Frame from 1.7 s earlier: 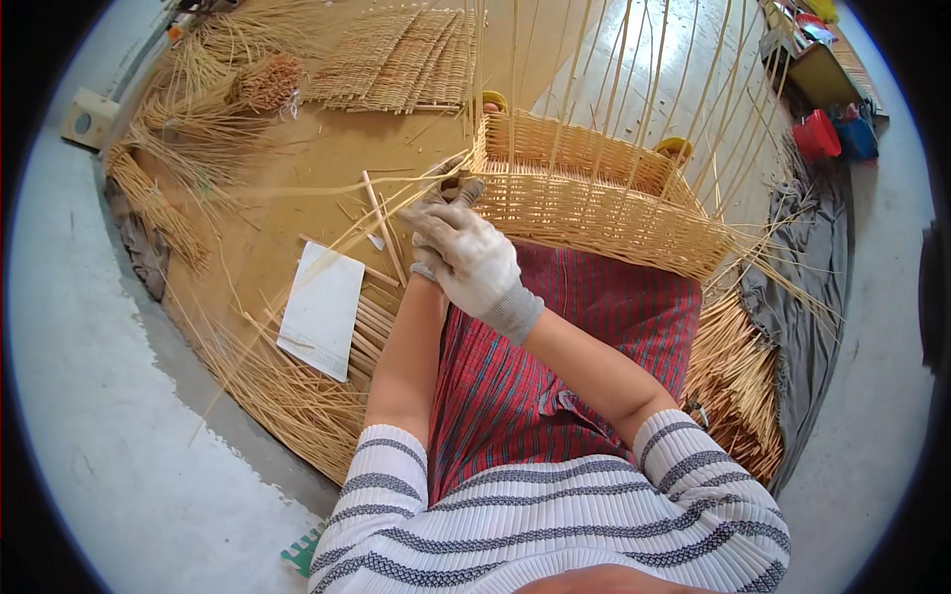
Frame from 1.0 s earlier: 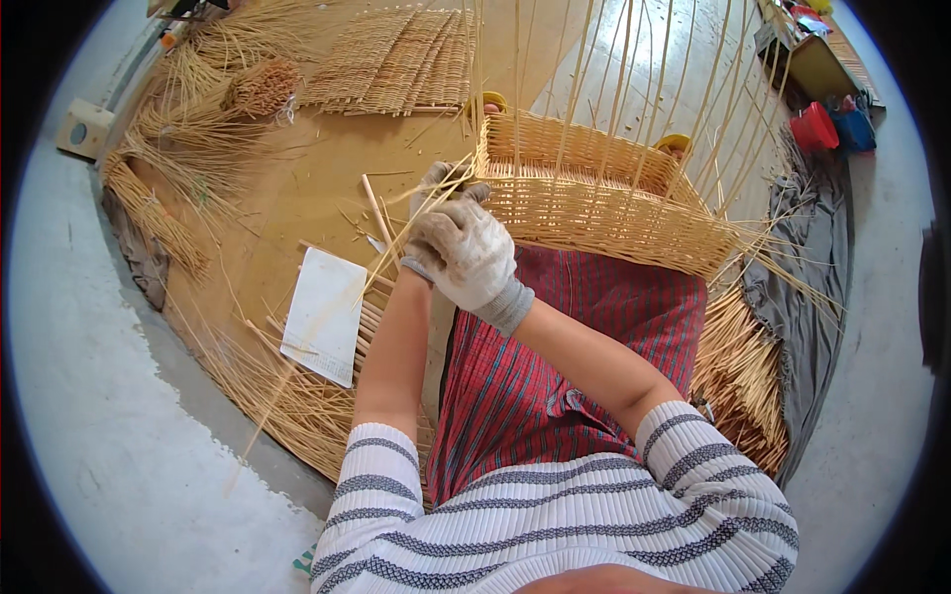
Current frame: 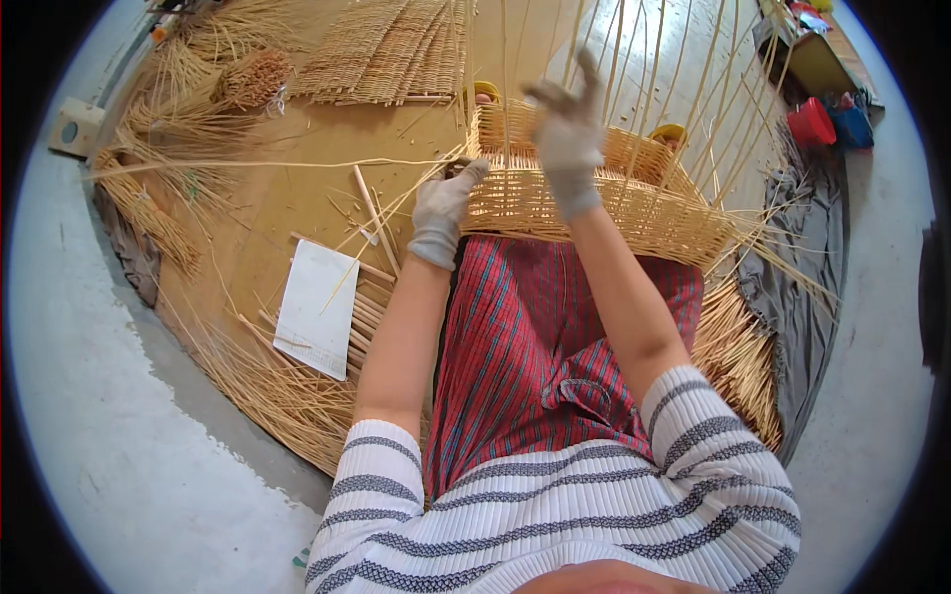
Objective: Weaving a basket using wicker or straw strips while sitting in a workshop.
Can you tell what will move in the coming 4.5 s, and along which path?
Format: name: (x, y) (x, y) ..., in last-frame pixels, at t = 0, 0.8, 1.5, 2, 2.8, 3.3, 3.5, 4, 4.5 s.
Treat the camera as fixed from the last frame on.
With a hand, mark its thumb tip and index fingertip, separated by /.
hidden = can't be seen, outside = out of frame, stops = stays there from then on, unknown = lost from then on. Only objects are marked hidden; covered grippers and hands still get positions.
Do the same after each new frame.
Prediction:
woven wicker basket: (594, 186) (599, 191) (596, 191) (595, 189) (593, 187) (601, 186) (599, 185) (589, 182) (565, 181)
long wicker weaving strip: (513, 166) (568, 173) hidden hidden hidden hidden hidden hidden hidden
long wicker weaving strip: (297, 163) (304, 200) (335, 274) (421, 245) (426, 120) (574, 168) (543, 156) (431, 190) (435, 236)
left hand: (482, 169)/(472, 171) (531, 197)/(522, 164) (439, 181)/(442, 157) (432, 176)/(447, 171) (459, 157)/(450, 148) (520, 210)/(519, 159) (525, 208)/(529, 153) (494, 181)/(471, 157) (496, 183)/(470, 149)
right hand: (541, 107)/(563, 66) (531, 165)/(525, 133) (435, 225)/(443, 202) (418, 241)/(403, 224) (429, 137)/(401, 127) (595, 154)/(581, 146) (564, 99)/(561, 55) (516, 179)/(497, 147) (477, 199)/(458, 185)

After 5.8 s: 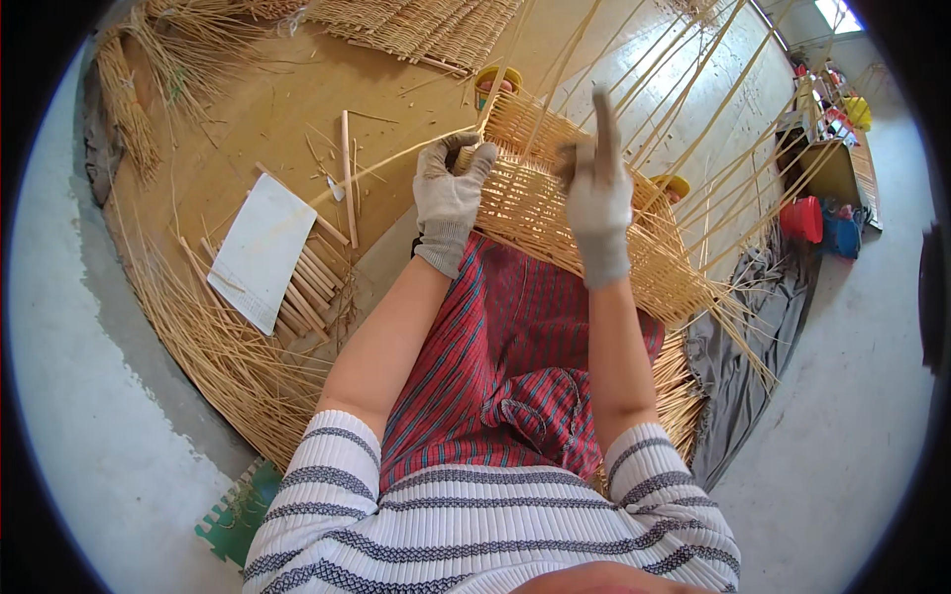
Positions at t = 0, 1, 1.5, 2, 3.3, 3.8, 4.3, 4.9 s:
woven wicker basket: (582, 211) (588, 212) (582, 200) (605, 195) (599, 198) (593, 200) (599, 219) (599, 219)
blue and white tape measure: hidden hidden hidden hidden (583, 364) (583, 364) (579, 358) (643, 487)
left hand: (497, 150)/(471, 140) (475, 160)/(466, 134) (476, 210)/(472, 177) (547, 219)/(554, 193) (535, 169)/(567, 128) (558, 197)/(590, 130) (596, 365)/(607, 351) (625, 491)/(655, 440)
right hand: (586, 159)/(585, 103) (511, 213)/(533, 161) (598, 400)/(609, 391) (556, 413)/(557, 406) (589, 322)/(625, 298) (548, 419)/(552, 414) (573, 351)/(576, 351) (607, 477)/(628, 459)

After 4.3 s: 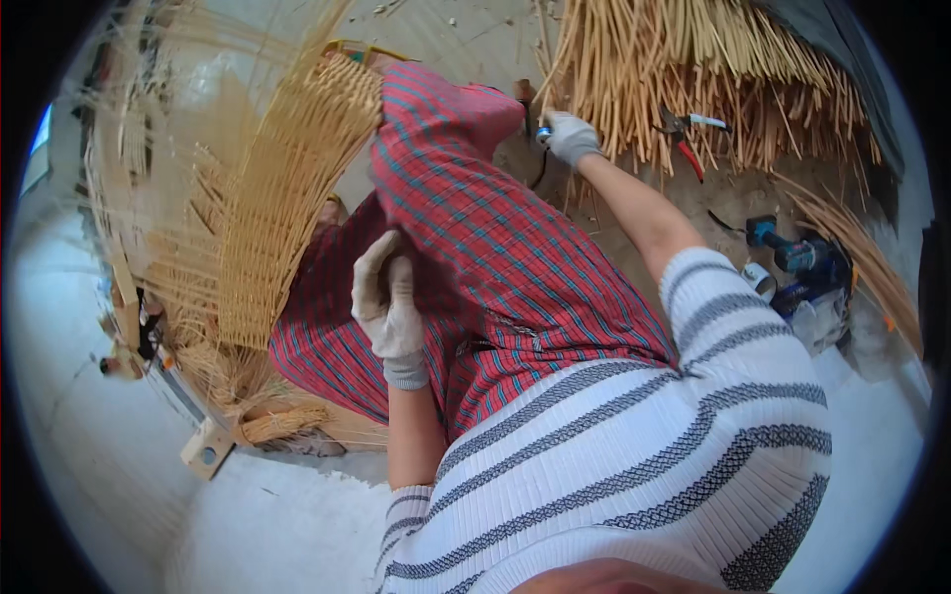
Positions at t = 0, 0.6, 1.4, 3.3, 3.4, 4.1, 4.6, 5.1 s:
blue and white tape measure: (545, 134) (538, 344) (361, 232) (366, 264) (365, 265) (347, 294) (348, 299) (308, 344)
red and white pruning shears: (685, 134) (685, 134) (687, 125) (516, 289) (515, 287) (480, 251) (476, 248) (234, 332)
left hand: (404, 257)/(393, 235) (591, 321)/(547, 208) (324, 199)/(351, 186) (328, 233)/(343, 214) (328, 232)/(343, 214) (313, 271)/(324, 259) (314, 279)/(319, 268) (288, 319)/(285, 312)
right hand: (543, 130)/(550, 122) (569, 311)/(536, 285) (686, 156)/(703, 127) (555, 254)/(518, 231) (555, 255)/(518, 228) (531, 225)/(491, 199) (521, 220)/(497, 195) (292, 279)/(226, 254)

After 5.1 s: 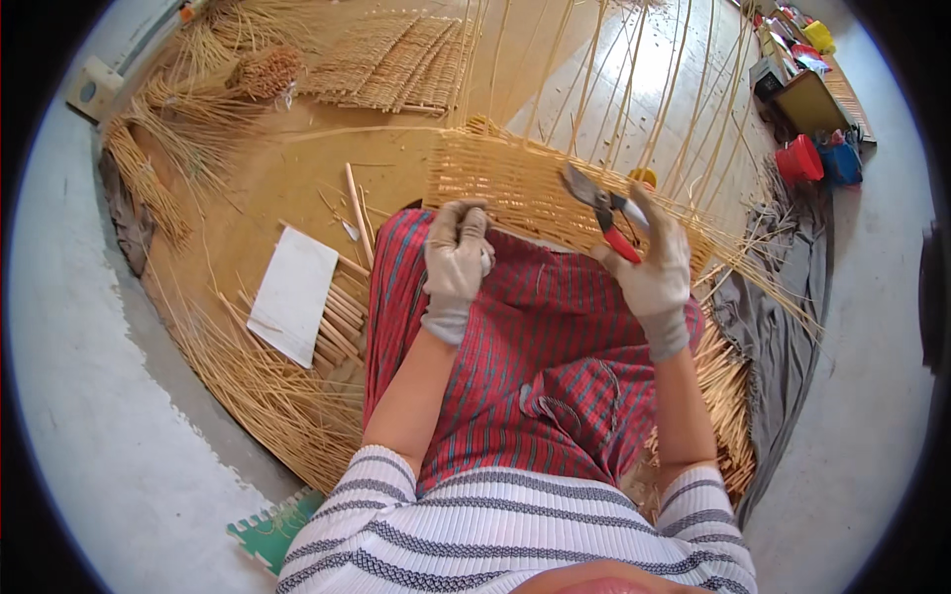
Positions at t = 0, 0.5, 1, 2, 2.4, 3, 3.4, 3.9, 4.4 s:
woven wicker basket: (565, 193) (565, 193) (565, 193) (573, 204) (576, 206) (574, 212) (576, 208) (570, 206) (567, 209)
blue and white tape measure: (487, 255) (380, 172) hidden hidden hidden hidden hidden hidden hidden
red and white pruning shears: (606, 211) (486, 142) (552, 113) (581, 137) (583, 143) (569, 139) (621, 147) (645, 168) (683, 189)
left hand: (478, 212)/(481, 206) (402, 136)/(402, 125) (471, 193)/(461, 183) (448, 145)/(449, 135) (446, 143)/(447, 134) (488, 163)/(504, 135) (488, 165)/(500, 146) (491, 163)/(510, 140) (584, 183)/(595, 171)
right hand: (597, 247)/(635, 190) (499, 172)/(503, 125) (548, 141)/(551, 111) (594, 148)/(600, 135) (612, 165)/(598, 138) (593, 159)/(585, 128) (652, 169)/(627, 133) (675, 188)/(661, 153) (710, 215)/(694, 167)

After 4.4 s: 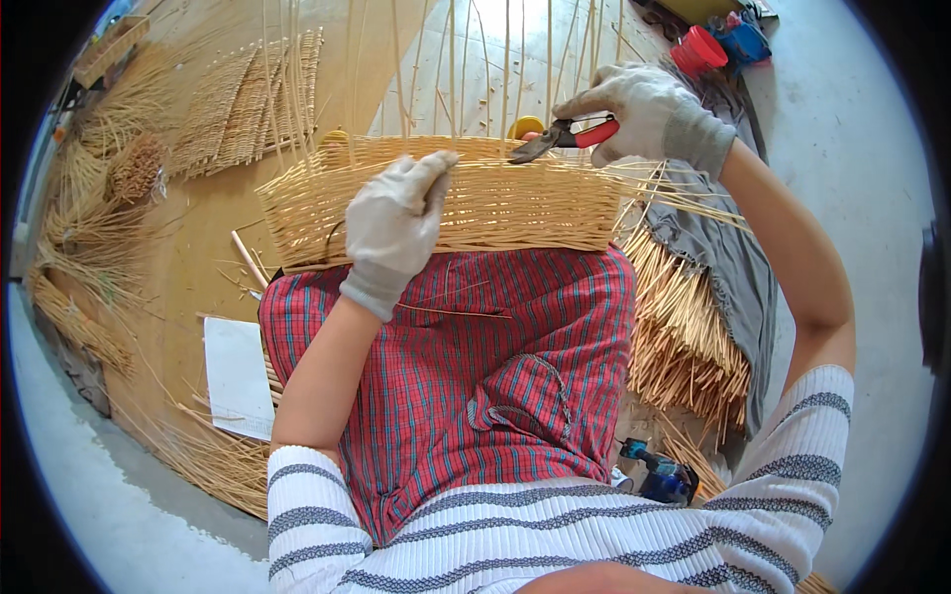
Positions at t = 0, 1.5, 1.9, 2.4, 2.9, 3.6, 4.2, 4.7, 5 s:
woven wicker basket: (446, 200) (475, 198) (463, 194) (458, 198) (461, 198) (465, 201) (461, 196) (449, 196) (450, 196)
red and white pruning shears: (565, 137) (634, 180) (622, 246) (608, 293) (619, 238) (618, 235) (628, 247) (606, 306) (614, 316)
left hand: (441, 178)/(448, 159) (515, 174)/(515, 162) (500, 147)/(495, 146) (534, 150)/(526, 147) (567, 169)/(561, 160) (573, 169)/(564, 162) (572, 168)/(577, 158) (571, 182)/(577, 160) (588, 307)/(596, 290)
right hand: (607, 156)/(571, 106) (657, 191)/(647, 151) (640, 264)/(638, 227) (610, 315)/(600, 311) (634, 232)/(607, 257) (630, 230)/(603, 238) (627, 269)/(620, 248) (596, 306)/(599, 314) (604, 321)/(630, 303)

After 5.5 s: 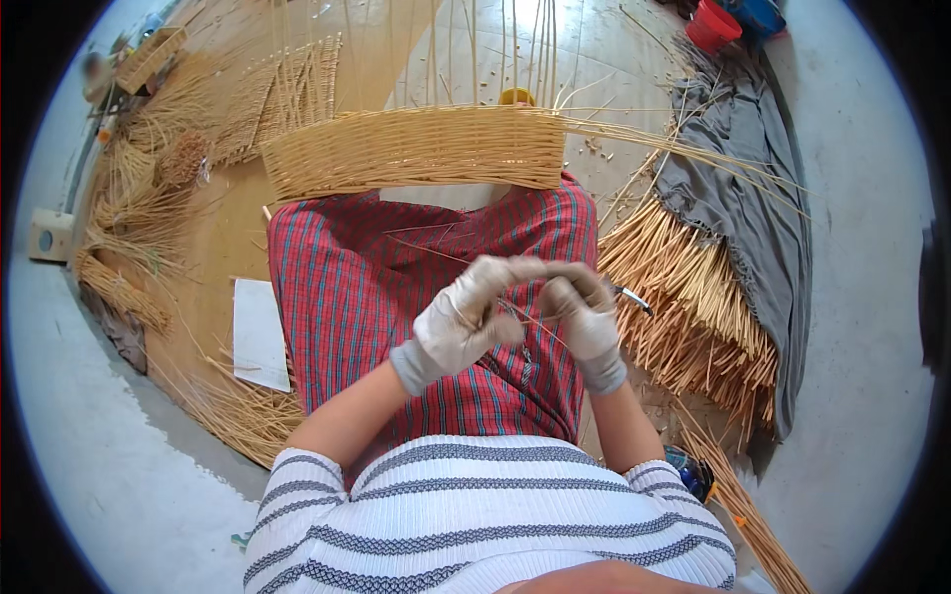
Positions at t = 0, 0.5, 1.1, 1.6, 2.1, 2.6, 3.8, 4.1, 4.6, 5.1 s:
blue and white tape measure: hidden hidden (520, 232) (519, 244) (453, 241) (463, 237) (404, 240) (403, 232) (409, 234) (416, 236)
left hand: (530, 345)/(536, 262) (545, 350)/(548, 267) (509, 181)/(530, 198) (515, 199)/(523, 200) (439, 193)/(458, 203) (451, 191)/(463, 193) (383, 196)/(401, 202) (379, 196)/(396, 196) (384, 198)/(398, 194) (392, 202)/(403, 199)
right hand: (551, 284)/(540, 269) (520, 335)/(517, 309) (541, 266)/(540, 258) (550, 264)/(550, 253) (557, 260)/(559, 250) (562, 258)/(563, 248) (360, 105)/(363, 98) (358, 101)/(355, 101) (362, 103)/(358, 104) (361, 109)/(357, 113)

